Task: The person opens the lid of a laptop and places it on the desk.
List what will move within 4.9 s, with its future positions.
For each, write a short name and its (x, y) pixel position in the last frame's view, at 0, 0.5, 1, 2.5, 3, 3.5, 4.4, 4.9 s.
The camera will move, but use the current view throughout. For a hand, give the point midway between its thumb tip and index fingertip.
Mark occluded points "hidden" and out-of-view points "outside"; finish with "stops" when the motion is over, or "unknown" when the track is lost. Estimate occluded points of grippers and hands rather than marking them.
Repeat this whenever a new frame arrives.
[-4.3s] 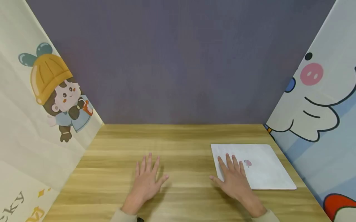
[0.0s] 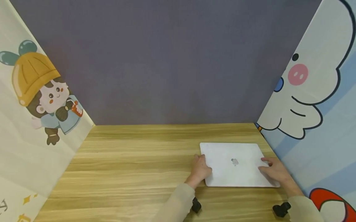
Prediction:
silver laptop: (236, 163) (230, 163) (223, 162) (201, 160) (193, 161) (187, 161) (180, 164) (178, 165)
left hand: (208, 166) (202, 164) (196, 163) (177, 162) (168, 162) (162, 162) (154, 166) (152, 167)
right hand: (264, 165) (258, 165) (251, 164) (228, 162) (220, 162) (213, 162) (207, 166) (205, 167)

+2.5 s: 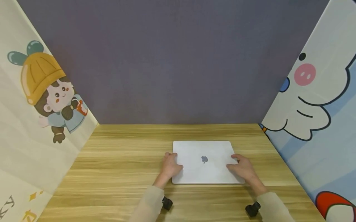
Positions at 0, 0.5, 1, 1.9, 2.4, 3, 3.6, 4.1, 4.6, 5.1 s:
silver laptop: (205, 161) (197, 161) (190, 161) (183, 164) (181, 165) stops
left hand: (180, 162) (171, 162) (165, 162) (157, 166) (155, 167) (156, 166) (154, 169) (154, 172) (155, 171) (157, 174)
right hand: (232, 163) (224, 163) (216, 163) (211, 167) (208, 168) (208, 167) (206, 179) (206, 183) stops

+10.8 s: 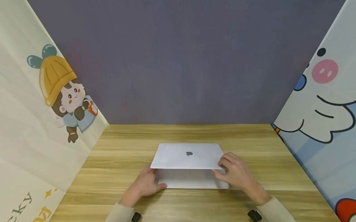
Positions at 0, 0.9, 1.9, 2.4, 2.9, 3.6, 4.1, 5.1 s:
silver laptop: (190, 163) (189, 163) (189, 163) (190, 163) (190, 161) (190, 159) (190, 156) (190, 153)
right hand: (219, 170) (218, 163) (217, 150) (217, 145) (216, 141) (215, 133) (214, 126) (212, 118)

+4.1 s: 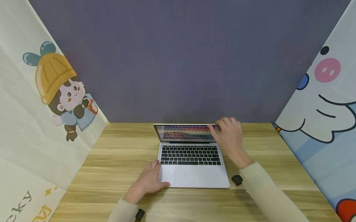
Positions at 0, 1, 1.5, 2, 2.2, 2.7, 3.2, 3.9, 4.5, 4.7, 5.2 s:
right hand: (215, 126) (213, 118) (213, 115) (212, 113) (211, 112) (210, 110) stops

